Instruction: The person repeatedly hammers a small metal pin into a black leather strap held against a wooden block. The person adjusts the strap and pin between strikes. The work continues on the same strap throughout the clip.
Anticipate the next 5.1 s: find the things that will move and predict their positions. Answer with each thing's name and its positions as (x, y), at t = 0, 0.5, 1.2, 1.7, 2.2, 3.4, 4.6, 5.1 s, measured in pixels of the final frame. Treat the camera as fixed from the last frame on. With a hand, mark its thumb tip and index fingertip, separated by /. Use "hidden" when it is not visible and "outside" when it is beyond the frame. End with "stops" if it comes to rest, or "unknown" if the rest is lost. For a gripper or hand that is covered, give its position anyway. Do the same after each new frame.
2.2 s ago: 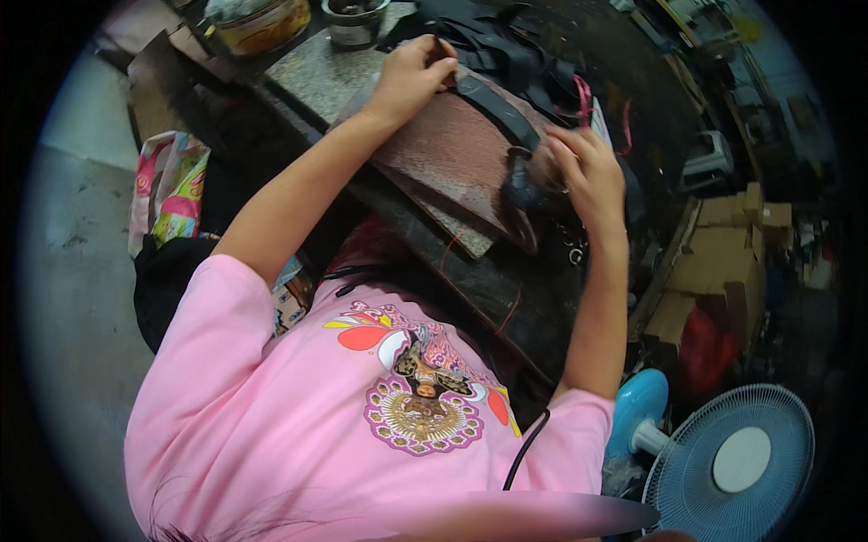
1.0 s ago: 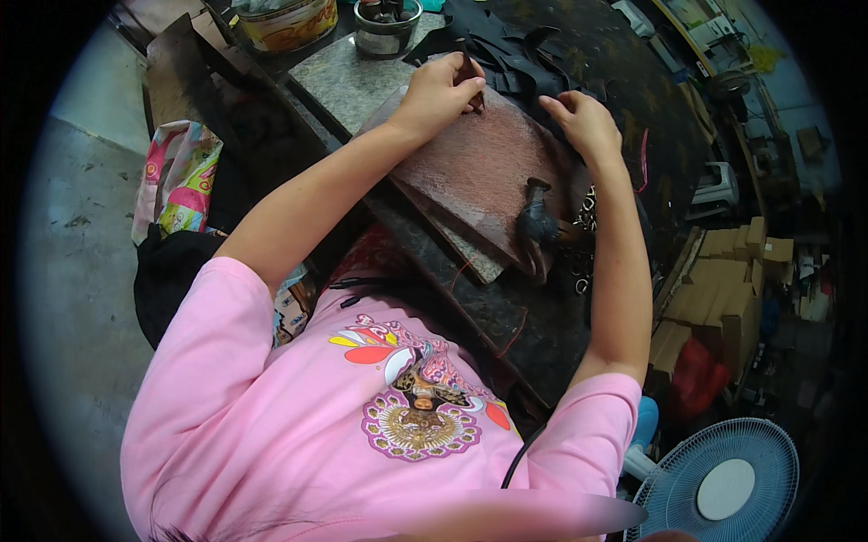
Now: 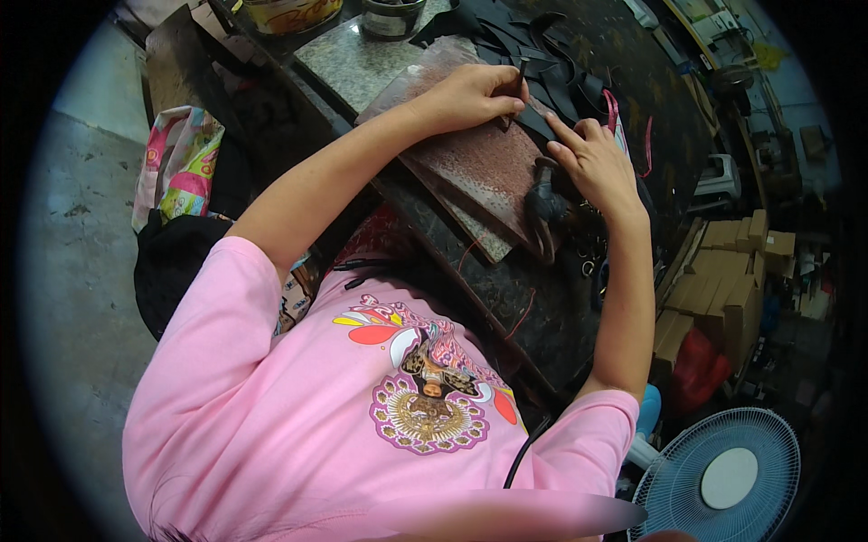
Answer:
claw hammer with wooden handle: (559, 213) (566, 211) (579, 153) (578, 153) (577, 153) (577, 152) (576, 151) (617, 110)
thin metal punch pin: (518, 84) (509, 81) (519, 71) (508, 72) (507, 71) (525, 80) (522, 74) (547, 85)
left hand: (521, 101)/(522, 97) (517, 96)/(520, 92) (526, 92)/(528, 89) (520, 87)/(518, 83) (519, 86)/(516, 81) (526, 93)/(527, 86) (526, 91)/(523, 84) (537, 99)/(541, 91)
right hand: (553, 148)/(557, 116) (584, 232)/(594, 205) (583, 176)/(597, 158) (579, 180)/(595, 163) (579, 180)/(594, 163) (577, 181)/(594, 161) (577, 182)/(594, 161) (659, 138)/(675, 118)

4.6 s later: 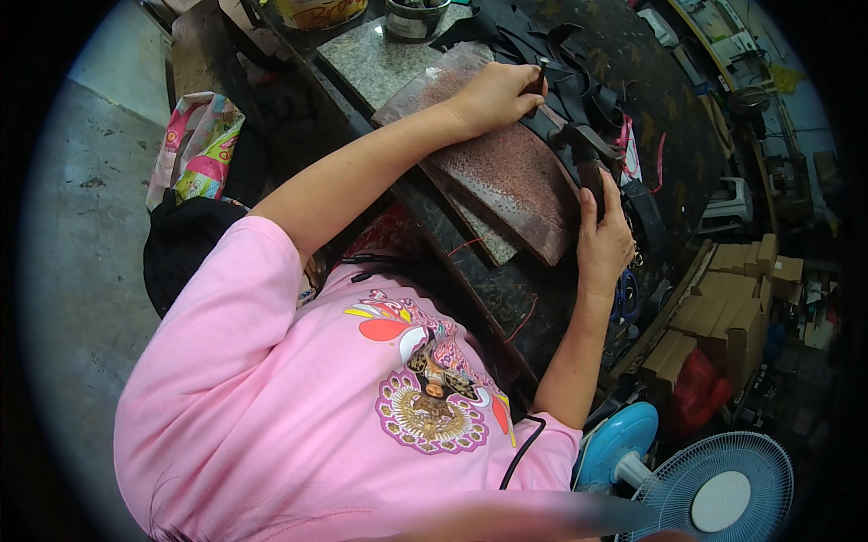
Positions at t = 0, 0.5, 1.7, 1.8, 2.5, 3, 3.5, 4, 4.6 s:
claw hammer with wooden handle: (587, 161) (626, 119) (582, 156) (582, 155) (613, 201) (615, 205) (614, 205) (615, 207) (695, 194)
thin metal punch pin: (538, 83) (562, 94) (532, 79) (540, 86) (592, 121) (576, 125) (576, 126) (592, 137) (604, 150)
black leather strap: (544, 127) (564, 139) (547, 131) (550, 133) (575, 165) (571, 165) (570, 165) (574, 168) (537, 117)
left hand: (541, 100)/(539, 92) (552, 108)/(555, 100) (542, 86)/(541, 86) (549, 98)/(547, 95) (593, 144)/(593, 136) (578, 143)/(579, 139) (579, 145)/(579, 138) (587, 154)/(591, 143) (592, 162)/(595, 155)
right hand: (587, 192)/(605, 172) (668, 149)/(685, 131) (580, 183)/(599, 160) (580, 182)/(600, 160) (605, 228)/(628, 208) (604, 229)/(627, 210) (603, 230)/(626, 211) (602, 232)/(624, 211) (677, 224)/(708, 202)

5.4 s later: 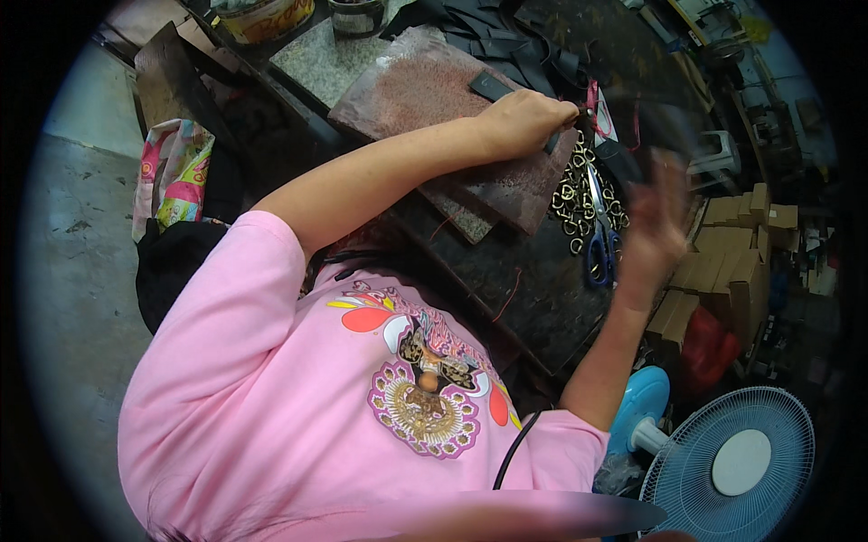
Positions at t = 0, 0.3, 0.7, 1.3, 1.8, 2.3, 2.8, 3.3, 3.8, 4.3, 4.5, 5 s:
claw hammer with wooden handle: (658, 141) (602, 160) (577, 161) (529, 168) (516, 169) stops
thin metal punch pin: (574, 112) (561, 103) (540, 92) (453, 38) (460, 41) (465, 46) (466, 46) (468, 44) (470, 45) (461, 29) (461, 28) (475, 38)
black leather strap: (496, 88) (491, 85) (534, 127) (518, 101) (513, 99) (624, 164) hidden hidden hidden hidden hidden hidden
black leather strap: hidden hidden hidden hidden hidden hidden (569, 71) (560, 38) (589, 53) (563, 58) (537, 72) (520, 97)
left hand: (564, 126)/(565, 118) (559, 119)/(560, 111) (548, 103)/(544, 100) (474, 37)/(472, 44) (471, 36)/(472, 42) (475, 41)/(475, 46) (478, 42)/(473, 37) (479, 41)/(475, 37) (481, 43)/(477, 37) (476, 30)/(470, 24) (478, 30)/(472, 24) (492, 48)/(487, 41)
right hand: (675, 195)/(704, 172) (599, 193)/(620, 168) (575, 197)/(598, 172) (549, 200)/(551, 166) (528, 124)/(537, 104) (626, 187)/(635, 176) (578, 93)/(582, 81) (570, 50)/(576, 39) (601, 53)/(615, 50) (599, 43)/(605, 46) (567, 73)/(575, 73) (560, 112)/(544, 99)

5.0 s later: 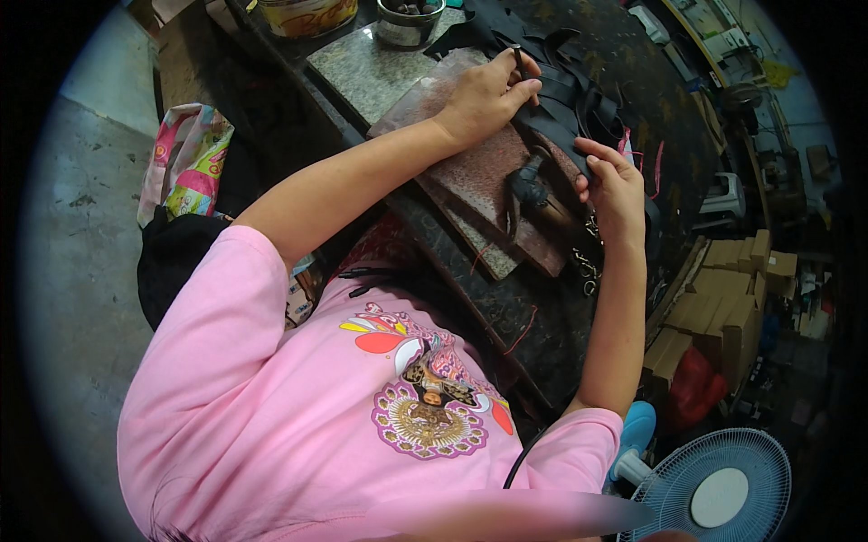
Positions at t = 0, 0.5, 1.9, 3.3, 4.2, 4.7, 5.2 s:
claw hammer with wooden handle: (547, 209) (549, 206) (580, 172) stops
thin metal punch pin: (522, 72) (522, 86) (520, 84) (542, 90) (520, 83) (530, 86) (523, 84)
black leather strap: (556, 137) (553, 150) (537, 139) stops
left hand: (538, 85)/(533, 76) (535, 95)/(527, 87) (533, 94)/(522, 89) (550, 111)/(540, 95) (532, 93)/(522, 89) stops
right hand: (591, 157)/(577, 141) (562, 217)/(572, 197) (578, 193)/(592, 175) stops

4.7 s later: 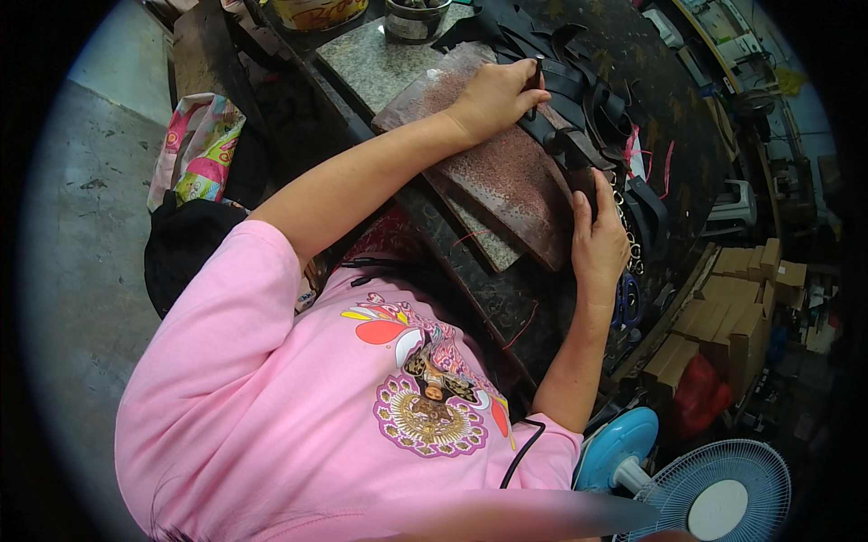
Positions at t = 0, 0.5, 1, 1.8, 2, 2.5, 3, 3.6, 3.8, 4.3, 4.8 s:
claw hammer with wooden handle: (582, 165) (582, 165) (581, 166) (663, 123) (779, 221) (600, 175) (600, 178) (609, 165) (588, 133) (595, 176) (612, 188)
thin metal punch pin: (536, 80) (529, 78) (532, 81) (565, 96) (568, 98) (539, 80) (572, 104) (552, 94) (540, 78) (549, 84) (544, 89)
black leather strap: (544, 134) (544, 134) (544, 135) (563, 150) (565, 152) (557, 146) (563, 161) (569, 156) (554, 130) stops
left hand: (548, 95)/(535, 85) (544, 90)/(531, 84) (545, 90)/(533, 84) (562, 117)/(555, 99) (563, 118)/(557, 101) (552, 91)/(541, 81) (575, 107)/(572, 106) (564, 105)/(556, 102) (548, 88)/(540, 88) (561, 99)/(554, 96) (558, 103)/(552, 100)
right hand: (580, 192)/(598, 172) (580, 191)/(597, 171) (583, 193)/(599, 173) (669, 137)/(687, 114) (737, 172)/(735, 154) (597, 198)/(616, 178) (599, 201)/(617, 181) (597, 181)/(605, 173) (578, 148)/(584, 143) (587, 204)/(609, 184) (603, 210)/(623, 195)

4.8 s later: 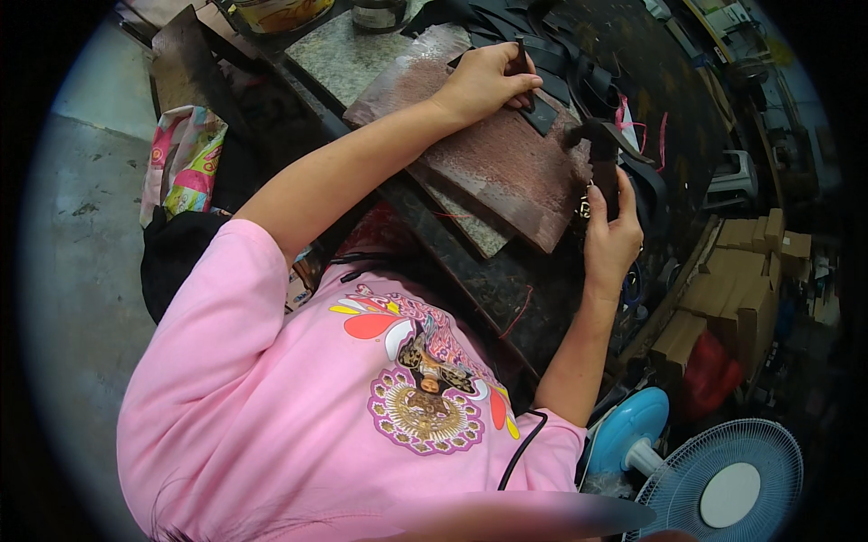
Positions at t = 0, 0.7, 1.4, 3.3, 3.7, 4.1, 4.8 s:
claw hammer with wooden handle: (604, 163) (590, 159) (584, 157) (586, 163) (776, 236) (794, 238) (639, 131)
thin metal punch pin: (522, 65) (525, 66) (527, 69) (564, 88) (572, 88) stops
black leather strap: (534, 111) (534, 111) (533, 112) (485, 72) stops
left hand: (539, 78)/(533, 76) (540, 80)/(534, 78) (543, 84)/(535, 78) (563, 107)/(555, 90) (565, 108)/(559, 94) stops
right hand: (595, 187)/(616, 169) (585, 190)/(608, 166) (577, 188)/(602, 163) (583, 195)/(603, 170) (753, 200)/(767, 166) (787, 203)/(785, 163) (632, 159)/(646, 138)

